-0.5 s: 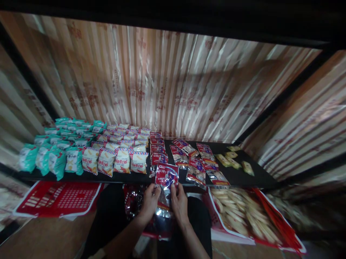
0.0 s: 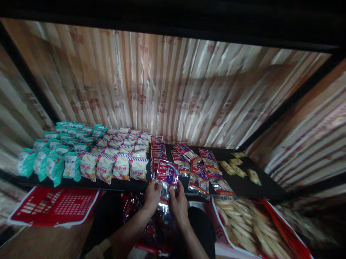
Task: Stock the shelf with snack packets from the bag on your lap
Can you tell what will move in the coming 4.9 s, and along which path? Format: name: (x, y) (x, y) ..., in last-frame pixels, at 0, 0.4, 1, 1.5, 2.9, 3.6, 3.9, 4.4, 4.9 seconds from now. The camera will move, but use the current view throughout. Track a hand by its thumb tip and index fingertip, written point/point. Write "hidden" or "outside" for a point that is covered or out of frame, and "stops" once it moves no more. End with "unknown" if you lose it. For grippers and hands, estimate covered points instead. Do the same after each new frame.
red and purple foil snack packet: (167, 180) (167, 167) (163, 154) (160, 147) (158, 142) (157, 140) stops
left hand: (162, 183)/(162, 185) (163, 173)/(162, 170) (162, 165)/(160, 158) (162, 154)/(159, 154) (161, 152)/(158, 148) (160, 151)/(158, 148) (160, 152)/(157, 147) stops
right hand: (172, 186)/(177, 180) (172, 174)/(172, 169) (169, 159)/(167, 157) (166, 152)/(162, 152) (162, 145)/(162, 145) (159, 144)/(156, 140) (157, 145)/(155, 141) (154, 145)/(152, 142) (154, 145)/(152, 142)

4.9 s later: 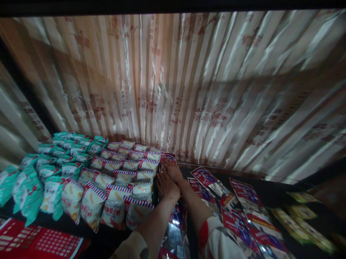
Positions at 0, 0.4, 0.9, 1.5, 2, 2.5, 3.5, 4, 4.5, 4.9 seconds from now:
red and purple foil snack packet: (168, 160) (166, 162) (167, 167) stops
left hand: (170, 181)/(164, 173) (170, 182)/(165, 173) (179, 198)/(178, 190) (186, 255)/(182, 224) outside outside unknown
right hand: (163, 168)/(161, 162) (165, 166)/(163, 161) (177, 178)/(173, 175) (184, 211)/(179, 204) outside/(178, 248) outside unknown

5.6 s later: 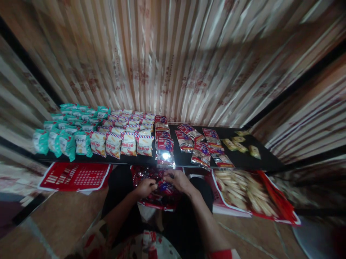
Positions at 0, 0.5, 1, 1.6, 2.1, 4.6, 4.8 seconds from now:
red and purple foil snack packet: (163, 188) (168, 183) (176, 176) (187, 175) (186, 171) (173, 140) (170, 137)
left hand: (156, 186)/(154, 191) (160, 182)/(159, 187) (166, 178)/(166, 185) (178, 179)/(183, 183) (183, 176)/(189, 178) (170, 145)/(173, 140) (168, 142)/(171, 136)
right hand: (165, 178)/(164, 178) (176, 174)/(173, 163) (185, 170)/(189, 160) (191, 170)/(205, 165) (191, 171)/(190, 166) (175, 136)/(174, 139) (173, 132)/(172, 135)

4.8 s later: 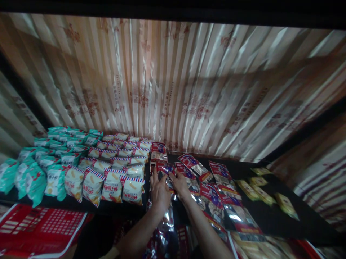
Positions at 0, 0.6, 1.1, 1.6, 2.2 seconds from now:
red and purple foil snack packet: (166, 176) (160, 157) (159, 158) stops
left hand: (163, 185)/(167, 175) (161, 170)/(162, 163) (161, 168)/(161, 163) (161, 169)/(160, 163) (163, 175)/(164, 168)
right hand: (169, 171)/(168, 173) (166, 161)/(167, 155) (165, 160)/(165, 156) (166, 161)/(165, 156) (169, 165)/(166, 162)

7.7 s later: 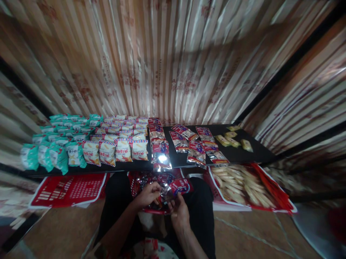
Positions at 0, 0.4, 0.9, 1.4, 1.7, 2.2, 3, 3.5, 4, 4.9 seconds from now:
red and purple foil snack packet: (174, 189) (176, 181) (171, 168) (169, 158) (166, 155) (165, 148) (160, 134) (158, 131) (158, 132) (157, 129)
left hand: (164, 193)/(162, 192) (165, 187)/(163, 190) (163, 173)/(164, 175) (164, 163)/(165, 168) (164, 159)/(164, 164) (162, 156)/(157, 152) (163, 148)/(161, 139) (161, 138)/(161, 133) (161, 138)/(160, 134) (161, 142)/(159, 135)
right hand: (177, 192)/(176, 192) (178, 185)/(179, 184) (175, 173)/(175, 171) (173, 166)/(174, 163) (172, 160)/(174, 157) (170, 149)/(173, 145) (165, 134)/(167, 131) (163, 133)/(162, 131) (164, 135)/(163, 133) (153, 131)/(152, 129)

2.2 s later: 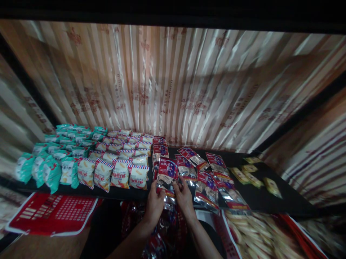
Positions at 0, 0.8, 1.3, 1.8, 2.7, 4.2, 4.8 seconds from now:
red and purple foil snack packet: (167, 178) (164, 159) (162, 154) (161, 154) (161, 151) stops
left hand: (163, 189)/(158, 180) (165, 177)/(164, 165) (165, 164)/(164, 157) (164, 163)/(163, 158) (163, 167)/(162, 159) (167, 168)/(163, 161) (167, 168)/(163, 160)
right hand: (174, 181)/(177, 175) (169, 160)/(171, 156) (167, 158)/(166, 154) (168, 160)/(167, 157) (156, 153)/(156, 149) (152, 153)/(153, 145) (153, 153)/(154, 146)

